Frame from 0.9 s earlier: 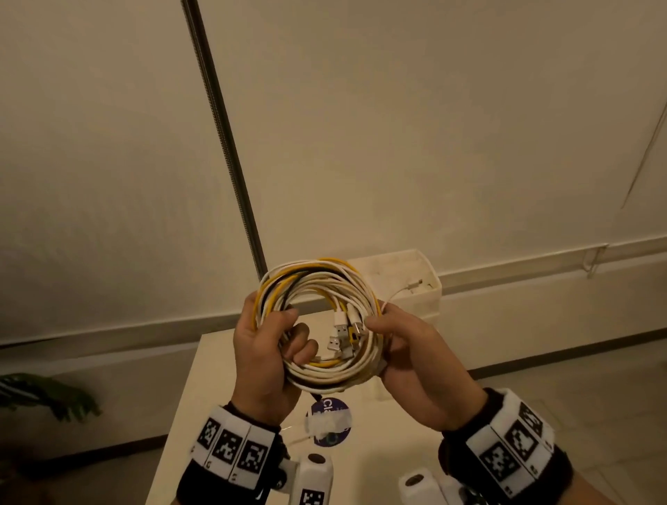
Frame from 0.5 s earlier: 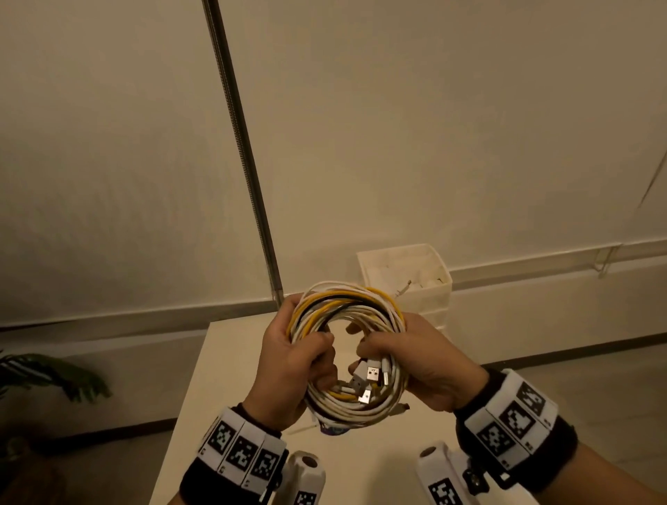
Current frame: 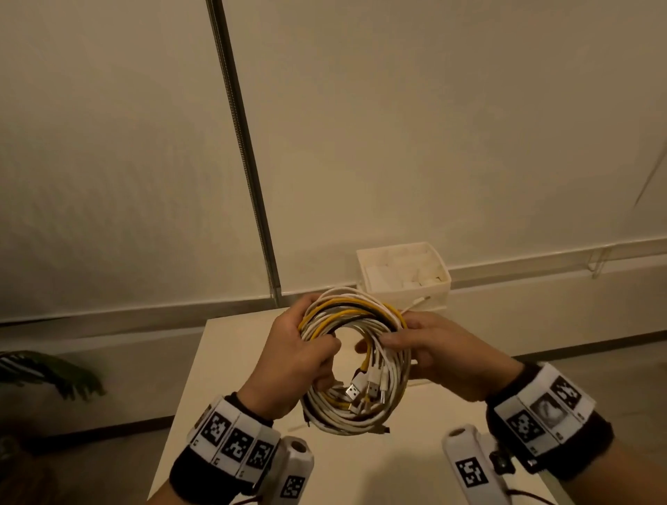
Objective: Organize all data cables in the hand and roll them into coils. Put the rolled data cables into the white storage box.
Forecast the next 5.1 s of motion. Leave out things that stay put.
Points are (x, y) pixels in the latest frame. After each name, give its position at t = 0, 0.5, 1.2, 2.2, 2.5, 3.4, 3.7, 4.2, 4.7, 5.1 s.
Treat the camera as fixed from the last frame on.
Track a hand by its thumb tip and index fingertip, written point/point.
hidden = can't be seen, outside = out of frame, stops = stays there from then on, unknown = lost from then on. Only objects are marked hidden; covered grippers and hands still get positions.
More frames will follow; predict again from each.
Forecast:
coiled bundle of white, yellow and black data cables: (353, 360) (350, 374) (351, 349) (412, 403) (429, 363) (411, 358) (411, 357) stops
left hand: (338, 344)/(348, 310) (340, 355)/(360, 279) (334, 323)/(331, 297) (389, 392)/(383, 395) (412, 353)/(402, 362) (397, 353)/(401, 363) (394, 348)/(385, 357) (399, 350)/(377, 338) (396, 381)/(396, 348) (380, 357)/(361, 333)
right hand: (380, 337)/(365, 337) (371, 304)/(362, 299) (398, 322)/(356, 354) (434, 383)/(423, 392) (454, 347)/(440, 360) (424, 345)/(422, 355) (418, 338)/(421, 360) (419, 344)/(432, 351) (432, 359)/(430, 348) (459, 348)/(452, 325)

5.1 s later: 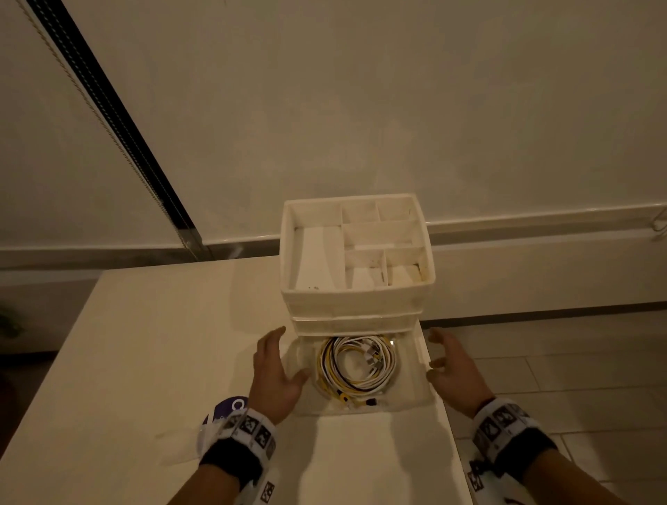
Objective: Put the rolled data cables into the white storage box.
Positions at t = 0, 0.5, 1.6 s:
coiled bundle of white, yellow and black data cables: (356, 367) (356, 367) (352, 344)
clear plastic storage box drawer: (360, 375) (359, 374) (359, 352)
left hand: (307, 372)/(285, 330) (303, 364)/(301, 321) (311, 368)/(304, 322)
right hand: (428, 375)/(427, 332) (412, 368)/(409, 318) (407, 361)/(411, 311)

